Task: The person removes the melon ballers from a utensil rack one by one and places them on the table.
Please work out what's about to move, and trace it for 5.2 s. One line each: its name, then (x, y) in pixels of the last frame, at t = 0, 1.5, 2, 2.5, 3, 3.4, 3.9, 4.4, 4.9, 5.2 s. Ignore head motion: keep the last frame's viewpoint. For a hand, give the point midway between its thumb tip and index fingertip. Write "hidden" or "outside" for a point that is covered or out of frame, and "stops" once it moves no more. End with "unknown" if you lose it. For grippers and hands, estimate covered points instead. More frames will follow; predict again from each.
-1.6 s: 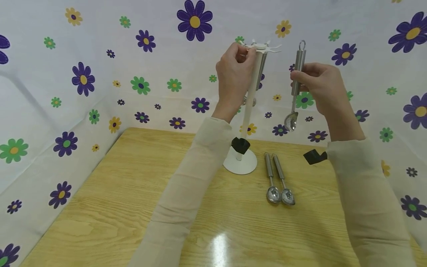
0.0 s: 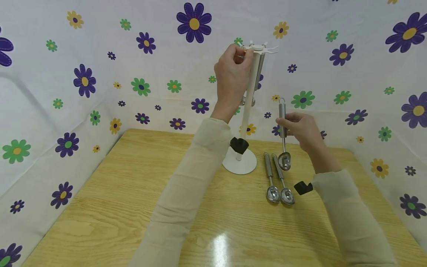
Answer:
large steel scoop: (283, 134) (278, 166) (289, 171) (296, 175) (296, 176) (296, 177) (295, 179) stops
right hand: (276, 120) (270, 151) (279, 155) (287, 159) (288, 161) (287, 161) (287, 165) (287, 167) (288, 166) (292, 158)

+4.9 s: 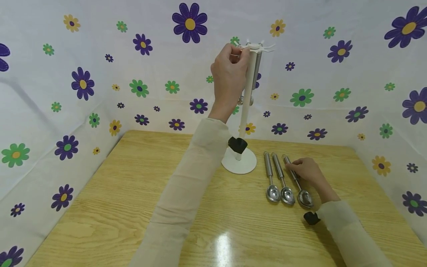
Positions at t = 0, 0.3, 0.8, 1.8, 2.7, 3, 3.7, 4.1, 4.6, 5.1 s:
right hand: (288, 165) (292, 157) (299, 134) (335, 66) (317, 69) (300, 68) (272, 65) (259, 62) (252, 62) (255, 66)

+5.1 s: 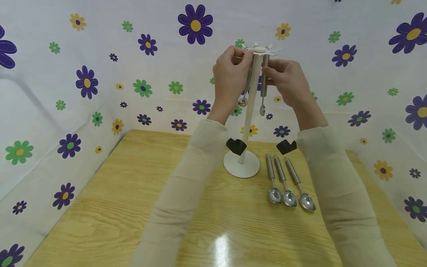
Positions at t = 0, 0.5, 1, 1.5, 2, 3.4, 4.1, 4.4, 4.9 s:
small oval steel melon baller: (264, 83) (274, 88) (281, 96) (279, 101) (278, 102) (287, 115) (304, 117) (303, 122) (293, 136)
white rotating utensil rack: (250, 113) (253, 116) (255, 120) (255, 123) stops
left hand: (249, 57) (251, 57) (252, 57) (247, 54) (263, 65) (253, 65) stops
right hand: (259, 68) (270, 75) (274, 82) (274, 87) (273, 86) (276, 98) (295, 100) (295, 106) (284, 122)

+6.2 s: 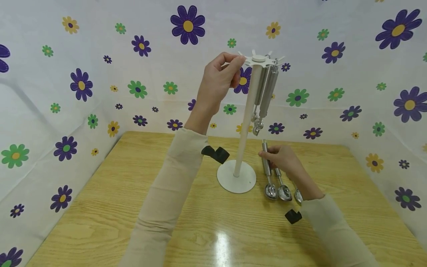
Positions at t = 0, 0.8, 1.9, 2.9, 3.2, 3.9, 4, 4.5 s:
small oval steel melon baller: (267, 166) (284, 168) (318, 171) (313, 174) (310, 177) (307, 179) stops
right hand: (260, 154) (275, 154) (307, 155) (302, 159) (300, 163) (297, 166) stops

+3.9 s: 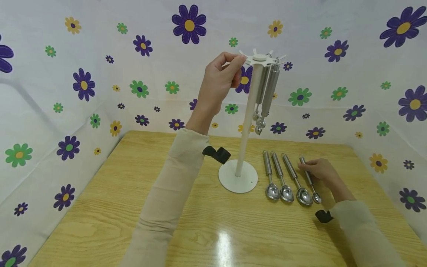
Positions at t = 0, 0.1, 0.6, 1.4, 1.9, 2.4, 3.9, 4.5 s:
right hand: (299, 166) (299, 166) (297, 167) (304, 154) (312, 138) (323, 118) (365, 62) (345, 72)

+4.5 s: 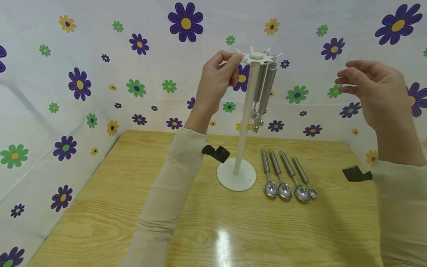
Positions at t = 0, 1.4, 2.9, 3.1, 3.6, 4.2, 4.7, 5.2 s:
round steel melon baller: (266, 96) (266, 96) (285, 102) (294, 99) (294, 102) (287, 121) (279, 140) (274, 154)
right hand: (341, 69) (272, 82) (277, 93) (286, 91) (287, 93) (281, 111) (274, 129) (268, 144)

